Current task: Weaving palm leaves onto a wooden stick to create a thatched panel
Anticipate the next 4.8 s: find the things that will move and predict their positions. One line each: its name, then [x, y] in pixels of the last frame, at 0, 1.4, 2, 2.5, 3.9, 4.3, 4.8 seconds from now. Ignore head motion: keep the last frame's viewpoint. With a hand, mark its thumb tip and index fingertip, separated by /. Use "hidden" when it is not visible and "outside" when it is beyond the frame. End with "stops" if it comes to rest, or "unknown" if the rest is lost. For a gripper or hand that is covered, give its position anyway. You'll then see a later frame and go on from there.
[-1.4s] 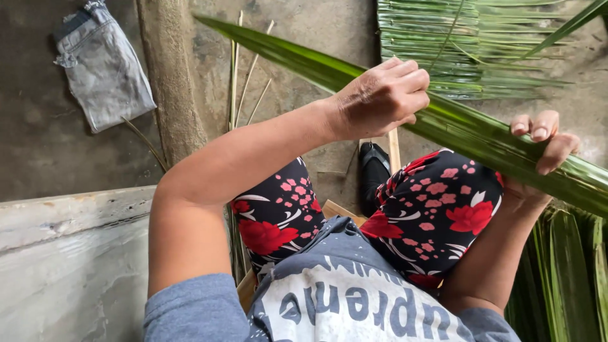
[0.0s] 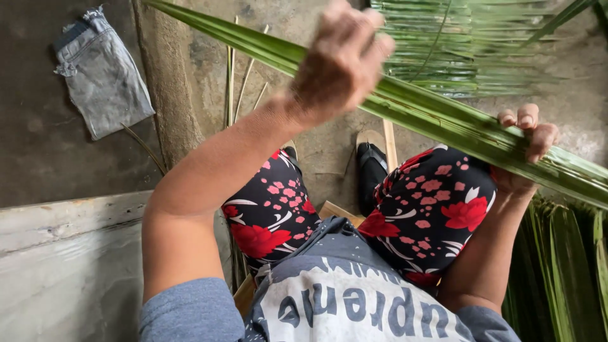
long green palm leaf: [409, 106] [402, 98] [429, 102] [380, 128] [379, 120] [382, 117] [382, 113]
left hand: [381, 53]/[387, 42] [311, 29]/[325, 20] [322, 50]/[320, 37] [325, 105]/[324, 91] [375, 110]/[373, 107] stops
right hand: [543, 155]/[535, 161] [507, 109]/[506, 120] [505, 113]/[506, 121] [443, 140]/[438, 150] [420, 121]/[424, 127] [420, 116]/[422, 122] [389, 106]/[389, 113]

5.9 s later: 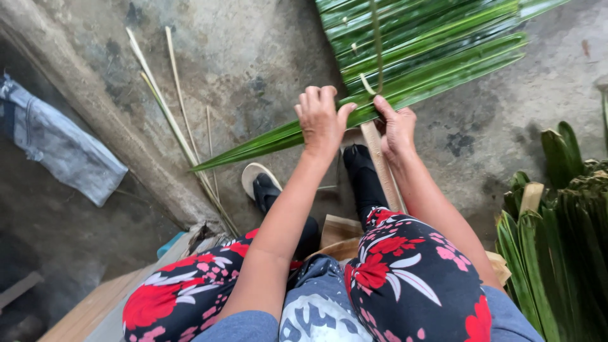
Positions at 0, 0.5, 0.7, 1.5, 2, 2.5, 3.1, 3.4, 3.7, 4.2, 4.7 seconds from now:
long green palm leaf: [366, 108] [363, 107] [364, 107] [373, 109] [385, 105] [413, 94] [430, 84] [431, 96] [429, 108] [430, 85] [428, 76]
left hand: [354, 109]/[334, 96] [351, 122]/[332, 114] [356, 121]/[333, 115] [367, 107]/[350, 103] [372, 101]/[353, 85] [370, 101]/[353, 85] [368, 101]/[352, 88] [355, 111]/[359, 112] [353, 110]/[356, 111] [349, 97]/[352, 99] [350, 95]/[352, 100]
right hand: [369, 95]/[376, 100] [369, 93]/[378, 96] [370, 93]/[379, 96] [376, 96]/[382, 96] [398, 101]/[401, 113] [418, 113]/[421, 93] [450, 65]/[455, 88] [448, 82]/[450, 96] [440, 97]/[437, 105] [448, 67]/[449, 90] [453, 55]/[458, 83]

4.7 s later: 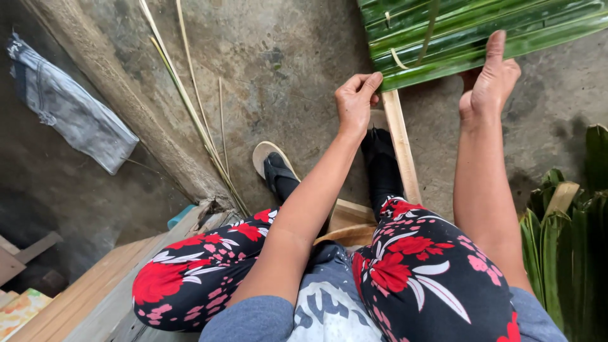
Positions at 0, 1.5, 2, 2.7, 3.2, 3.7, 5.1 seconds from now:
long green palm leaf: [470, 57] [462, 52] [466, 52] [471, 53] [471, 55] [457, 52] [454, 53]
thin green stitching strip: [428, 34] [428, 34] [428, 34] [428, 34] [428, 34] [390, 35] [416, 90]
left hand: [378, 75]/[380, 80] [389, 63]/[380, 74] [392, 63]/[388, 65] [393, 63]/[386, 68] [380, 0]/[405, 5] [361, 5]/[353, 35] [394, 55]/[396, 58]
right hand: [503, 34]/[503, 66] [496, 37]/[503, 56] [498, 40]/[499, 43] [414, 58]/[415, 62] [399, 62]/[405, 66] [400, 58]/[404, 65] [410, 56]/[426, 81]

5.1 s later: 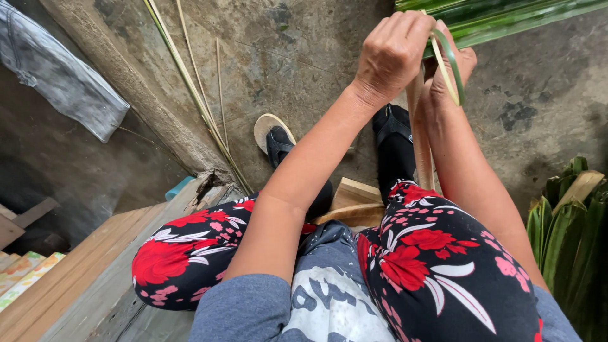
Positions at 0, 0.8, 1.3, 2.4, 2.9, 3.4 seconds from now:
long green palm leaf: [503, 23] [500, 26] [504, 49] [522, 123] stops
left hand: [428, 22]/[429, 25] [420, 26]/[421, 28] [380, 53]/[380, 42] [372, 67]/[375, 51] [302, 181]/[284, 163] [316, 157]/[309, 130]
right hand: [441, 22]/[455, 53] [436, 23]/[452, 45] [436, 26]/[433, 30] [414, 152]/[431, 130] [452, 170]/[456, 156] [440, 208]/[449, 190]

